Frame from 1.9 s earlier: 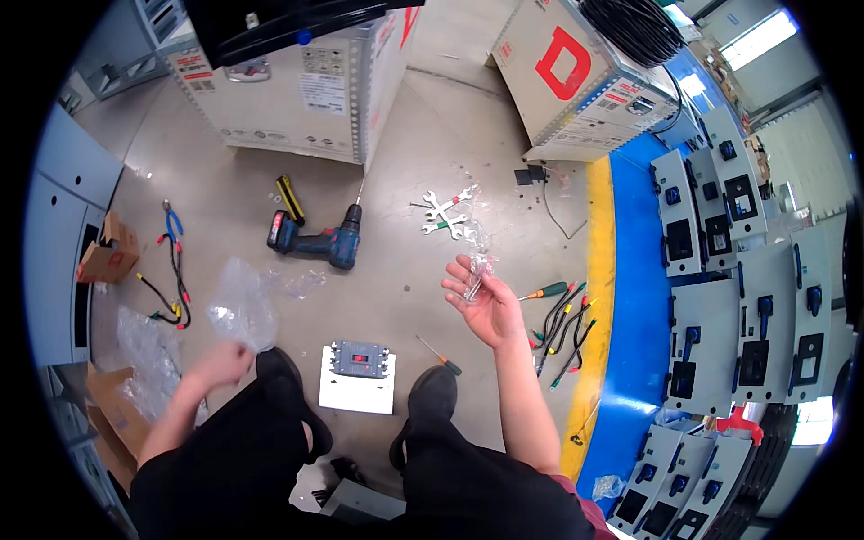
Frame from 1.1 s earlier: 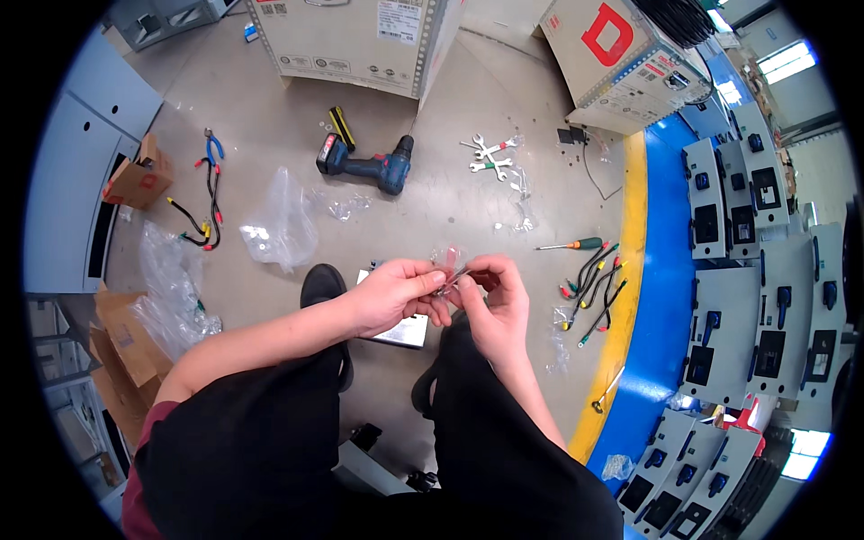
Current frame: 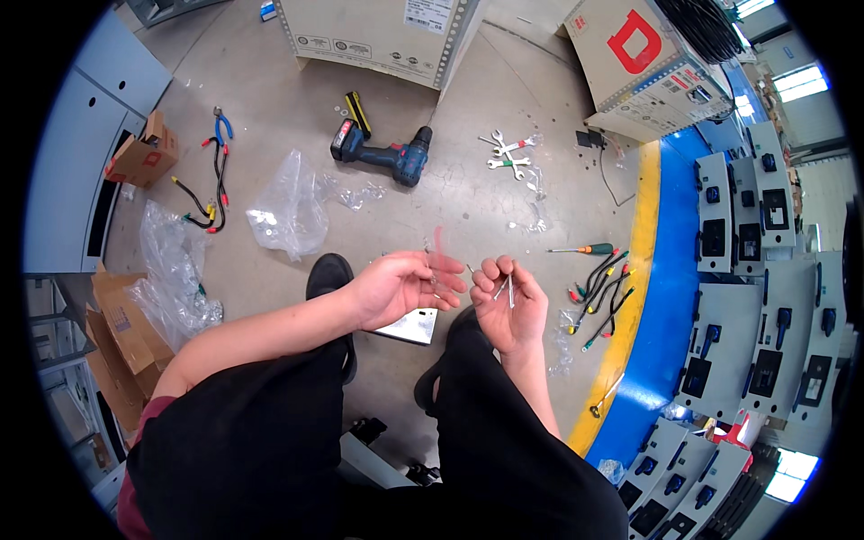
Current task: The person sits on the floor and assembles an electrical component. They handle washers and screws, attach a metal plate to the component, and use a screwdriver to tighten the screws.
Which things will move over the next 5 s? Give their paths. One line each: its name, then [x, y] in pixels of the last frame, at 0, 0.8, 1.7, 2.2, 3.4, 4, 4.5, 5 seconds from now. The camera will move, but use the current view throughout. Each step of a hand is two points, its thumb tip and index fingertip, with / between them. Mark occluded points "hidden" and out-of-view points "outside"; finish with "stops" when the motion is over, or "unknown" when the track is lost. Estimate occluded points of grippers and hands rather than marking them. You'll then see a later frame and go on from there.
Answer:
small clear plastic bag: [440, 259] [475, 263] [504, 244] [529, 245] [564, 270] stops
clear plastic bag of washers: [288, 211] [288, 211] [288, 211] [288, 211] [288, 211] [248, 232] [253, 246] [258, 247]
left hand: [429, 271]/[458, 271] [399, 300]/[408, 310] [355, 297]/[362, 298] [347, 284]/[354, 282] [340, 299]/[351, 282] [251, 236]/[249, 234] [266, 242]/[263, 227] [271, 246]/[267, 222]
right hand: [517, 263]/[505, 267] [483, 253]/[484, 264] [504, 252]/[508, 243] [535, 256]/[535, 258] [476, 301]/[467, 294] [471, 298]/[463, 297] stops

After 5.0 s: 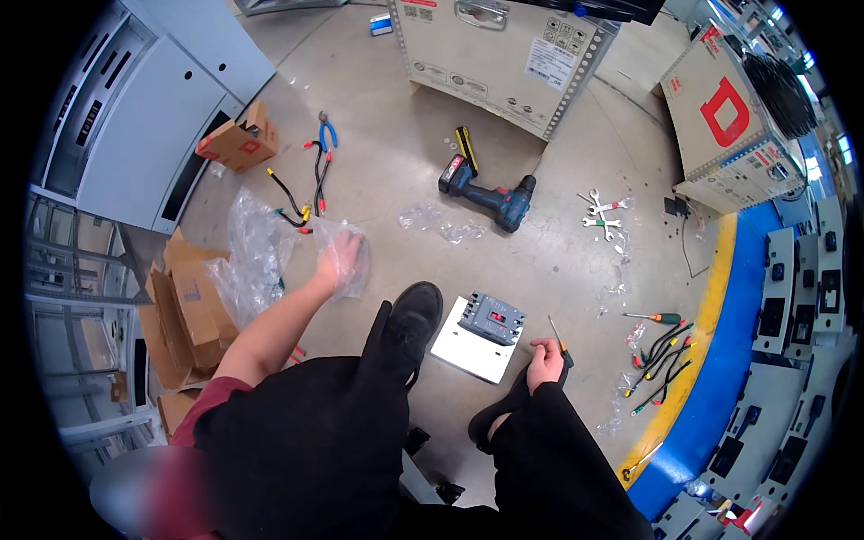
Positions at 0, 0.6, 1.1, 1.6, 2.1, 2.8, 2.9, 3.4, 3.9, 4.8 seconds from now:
handful of metal washers: hidden hidden [325, 254] [467, 336] [497, 355] [504, 335] [503, 333] [489, 328] hidden hidden
left hand: [355, 257]/[356, 234] [346, 239]/[346, 242] [324, 246]/[331, 236] [457, 286]/[511, 313] [490, 289]/[537, 321] [498, 273]/[543, 305] [497, 271]/[541, 302] [480, 275]/[524, 295] [393, 283]/[394, 300] [359, 257]/[350, 227]
right hand: [539, 345]/[532, 344] [537, 342]/[530, 342] [539, 345]/[532, 345] [554, 335]/[548, 326] [510, 370]/[520, 350] [540, 343]/[546, 340] [557, 334]/[559, 332] [552, 324]/[541, 318] [530, 344]/[526, 352] [529, 355]/[528, 368]

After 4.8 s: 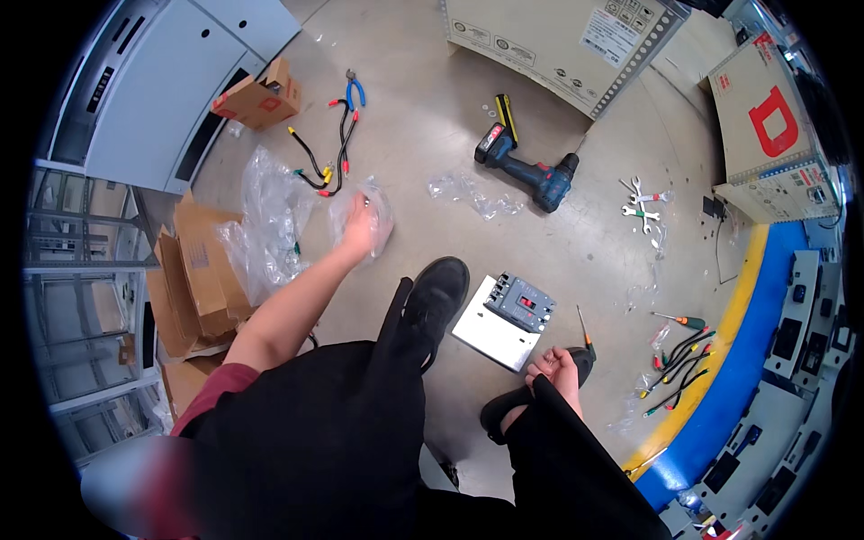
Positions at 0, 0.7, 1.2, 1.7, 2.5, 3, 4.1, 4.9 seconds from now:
clear plastic bag of washers: [362, 220] [364, 218] [357, 211] [374, 221] [402, 234] stops
handful of metal washers: hidden hidden hidden hidden [529, 346] [523, 374] stops
left hand: [386, 224]/[378, 193] [377, 218]/[385, 191] [371, 199]/[374, 193] [376, 189]/[372, 205] [536, 279]/[580, 342] [540, 301]/[581, 371] [542, 310]/[577, 373] [541, 300]/[584, 374]
right hand: [555, 347]/[552, 360] [547, 345]/[545, 356] [540, 341]/[539, 353] [548, 343]/[547, 355] [594, 356]/[607, 342] [561, 368]/[566, 358] [547, 375]/[550, 363] [550, 388]/[547, 374]

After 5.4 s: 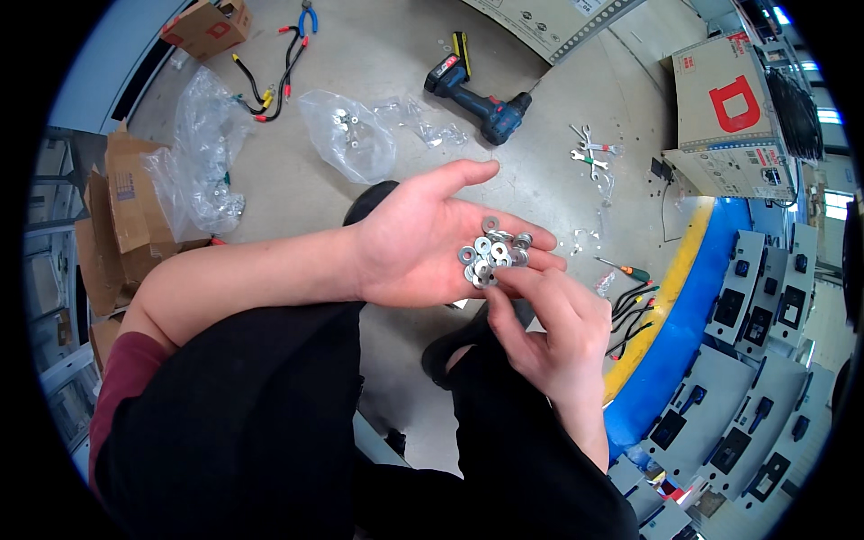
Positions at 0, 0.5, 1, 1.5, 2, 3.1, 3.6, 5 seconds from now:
handful of metal washers: [491, 254] [490, 254] [484, 249] [480, 244] [478, 234] [468, 236] [474, 247] [475, 266]
left hand: [492, 168]/[555, 246] [491, 172]/[550, 251] [483, 164]/[542, 243] [478, 160]/[536, 236] [477, 153]/[533, 227] [470, 157]/[526, 230] [478, 168]/[530, 244] [498, 191]/[542, 267]
right hand: [496, 294]/[506, 277] [536, 277]/[546, 261] [546, 258]/[548, 252] [549, 262]/[554, 257] [541, 263]/[550, 241] [456, 281]/[461, 282] [525, 284]/[535, 268] [496, 288]/[503, 268]

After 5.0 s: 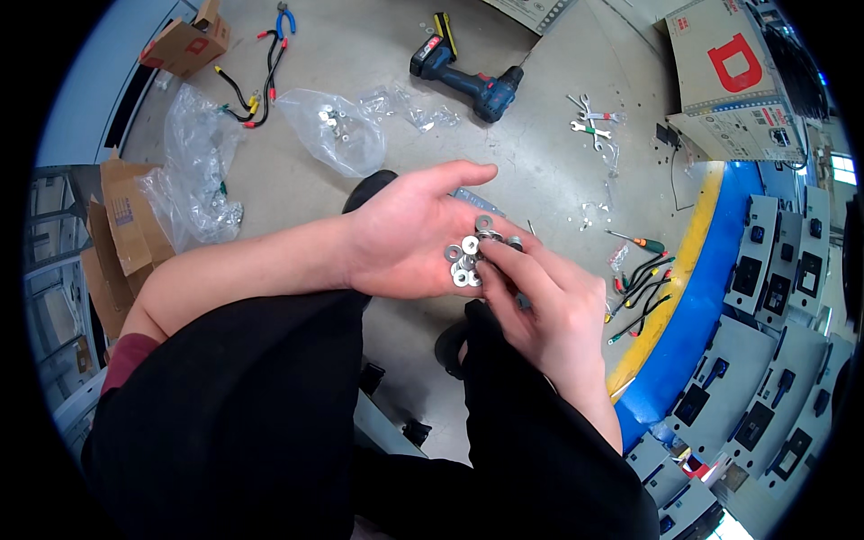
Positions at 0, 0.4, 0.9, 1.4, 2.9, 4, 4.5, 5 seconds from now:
handful of metal washers: [473, 252] [469, 255] [433, 226] [335, 132] hidden hidden hidden hidden
long silver screw: hidden hidden hidden hidden hidden [456, 286] [483, 278] [479, 281]
left hand: [490, 169]/[547, 248] [490, 172]/[547, 249] [451, 172]/[453, 214] [331, 115]/[341, 119] [435, 269]/[442, 254] [426, 281]/[429, 277] [442, 250]/[439, 258] [439, 260]/[438, 275]
right hand: [498, 274]/[503, 253] [497, 262]/[500, 244] [598, 239]/[587, 249] [532, 246]/[525, 257] [505, 272]/[499, 264] [454, 293]/[454, 284] [462, 280]/[460, 270] [481, 279]/[472, 260]

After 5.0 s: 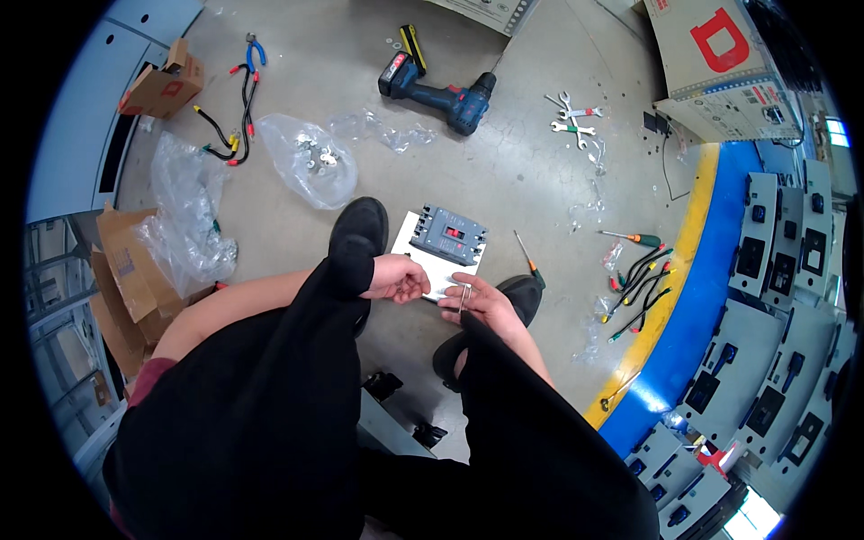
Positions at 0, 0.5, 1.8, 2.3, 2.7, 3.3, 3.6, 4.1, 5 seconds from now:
long silver screw: [464, 297] [503, 250] [507, 256] stops
gray circuit breaker with red switch: [450, 235] [450, 235] [439, 254] [444, 266] [456, 265] [454, 287] [458, 280] [446, 270] [447, 279]
white metal mounting plate: [439, 265] [439, 265] [427, 271] [433, 262] [446, 263] [441, 286] [447, 281] [436, 280] [440, 280]
left hand: [423, 279]/[424, 294] [410, 249]/[413, 234] [413, 254]/[414, 222] [419, 232]/[402, 247] [435, 255]/[437, 242] [438, 283]/[441, 264] [442, 277]/[446, 255] [443, 277]/[447, 257] [442, 285]/[446, 261]
right hand: [466, 295]/[456, 275] [504, 255]/[501, 251] [450, 283]/[460, 233] [457, 296]/[463, 251] [459, 298]/[476, 253] [463, 320]/[474, 269] [503, 273]/[495, 263] [452, 270]/[446, 254] [443, 300]/[459, 246]

